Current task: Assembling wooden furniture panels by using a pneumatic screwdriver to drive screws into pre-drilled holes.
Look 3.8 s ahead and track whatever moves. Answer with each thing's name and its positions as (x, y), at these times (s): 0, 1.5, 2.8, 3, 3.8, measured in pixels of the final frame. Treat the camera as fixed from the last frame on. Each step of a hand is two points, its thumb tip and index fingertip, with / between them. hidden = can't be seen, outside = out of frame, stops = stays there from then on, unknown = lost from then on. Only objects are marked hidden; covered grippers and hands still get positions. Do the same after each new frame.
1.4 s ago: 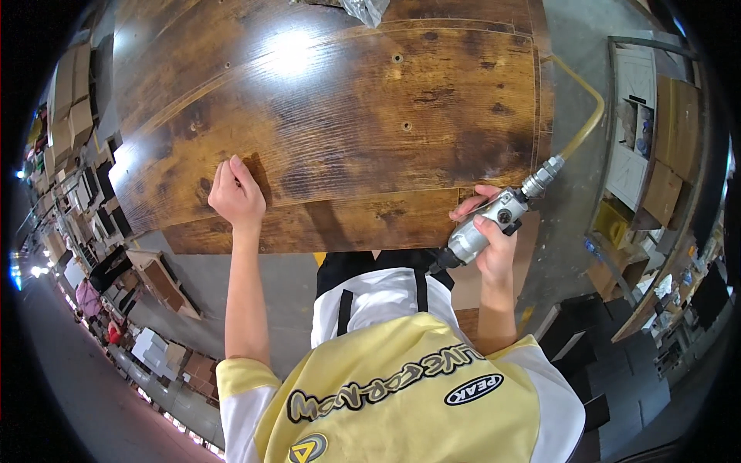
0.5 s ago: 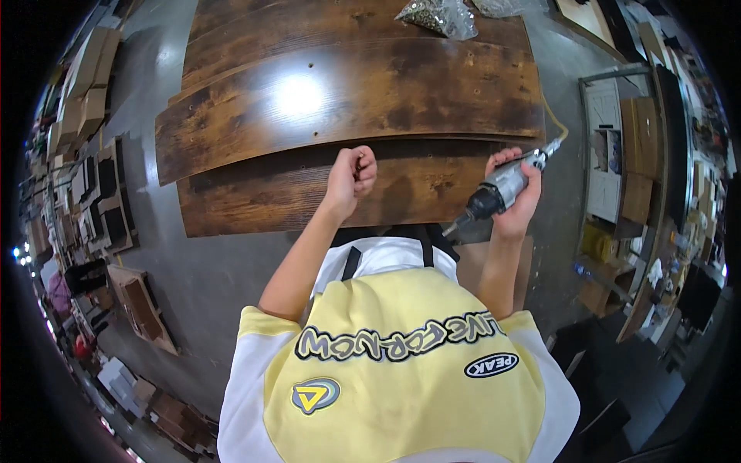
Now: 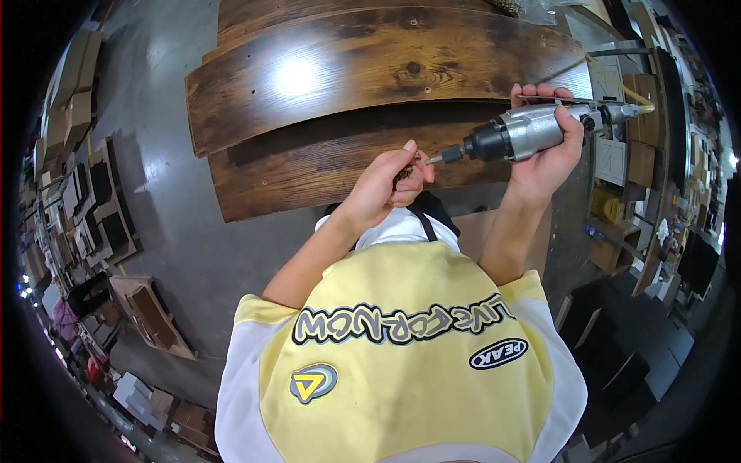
silver pneumatic screwdriver: (528, 131) (526, 127) (469, 75) (468, 74) (473, 66)
handful of brass screws: (404, 174) hidden (360, 200) (372, 210) hidden
left hand: (413, 144)/(427, 177) (431, 158)/(430, 150) (363, 181)/(377, 175) (373, 189)/(384, 195) (363, 177)/(376, 193)
right hand: (563, 113)/(560, 92) (551, 105)/(555, 85) (470, 56)/(488, 38) (466, 56)/(484, 41) (488, 45)/(508, 26)

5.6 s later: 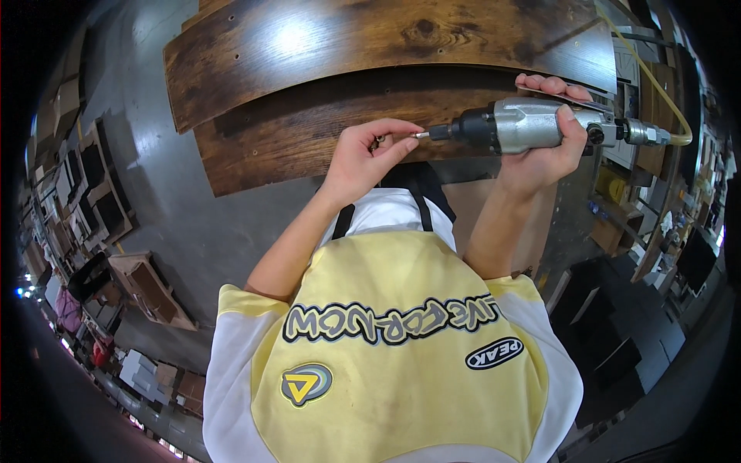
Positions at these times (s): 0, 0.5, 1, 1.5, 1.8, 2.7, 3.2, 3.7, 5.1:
silver pneumatic screwdriver: (530, 126) (544, 91) (536, 55) outside outside outside outside outside (594, 116)
handful of brass screws: (376, 144) (381, 118) (386, 93) hidden hidden (378, 191) (379, 190) (390, 190) hidden
left hand: (412, 144)/(414, 134) (421, 113)/(426, 98) (424, 89)/(427, 85) (429, 9)/(425, 1) (376, 111)/(388, 116) (379, 171)/(387, 175) (380, 172)/(389, 174) (392, 175)/(406, 173) (504, 146)/(520, 167)
right hand: (568, 115)/(571, 85) (582, 75)/(578, 49) (572, 35)/(568, 16) outside outside outside outside outside (621, 107)/(614, 87)

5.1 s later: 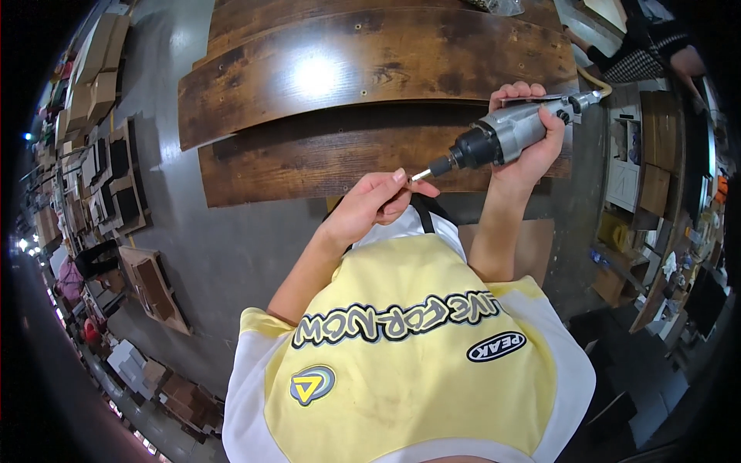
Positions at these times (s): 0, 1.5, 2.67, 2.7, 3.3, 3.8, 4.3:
silver pneumatic screwdriver: (515, 130) (218, 167) (205, 78) (204, 80) (202, 81) (204, 69) (286, 124)
left hand: (402, 170)/(431, 192) (219, 188)/(220, 175) (233, 106)/(232, 103) (233, 106)/(232, 103) (228, 106)/(228, 105) (232, 102)/(231, 99) (231, 168)/(242, 177)
right hand: (547, 113)/(538, 93) (194, 162)/(200, 97) (198, 62)/(199, 49) (197, 64)/(198, 50) (192, 69)/(200, 51) (195, 53)/(195, 38) (290, 93)/(293, 78)

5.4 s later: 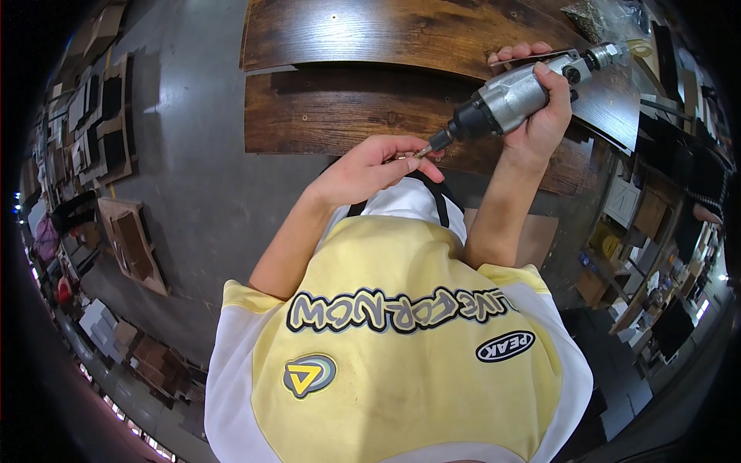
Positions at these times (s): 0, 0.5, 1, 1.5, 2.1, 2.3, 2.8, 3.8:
silver pneumatic screwdriver: (515, 96) (488, 75) outside outside outside outside outside (588, 163)
long rustic brown wooden panel: (446, 30) (446, 30) (446, 30) (446, 30) (446, 30) (446, 30) (446, 30) (471, 78)
handful of brass screws: (399, 156) (369, 130) (319, 127) (279, 127) (305, 167) (303, 168) hidden hidden
left hand: (420, 163)/(438, 156) (385, 134)/(388, 135) (360, 6)/(357, 1) (289, 103)/(290, 112) (315, 149)/(315, 163) (312, 151)/(313, 163) (313, 137)/(323, 139) (359, 112)/(360, 130)
right hand: (543, 72)/(536, 49) (516, 48)/(517, 28) outside outside outside outside outside (598, 154)/(596, 139)

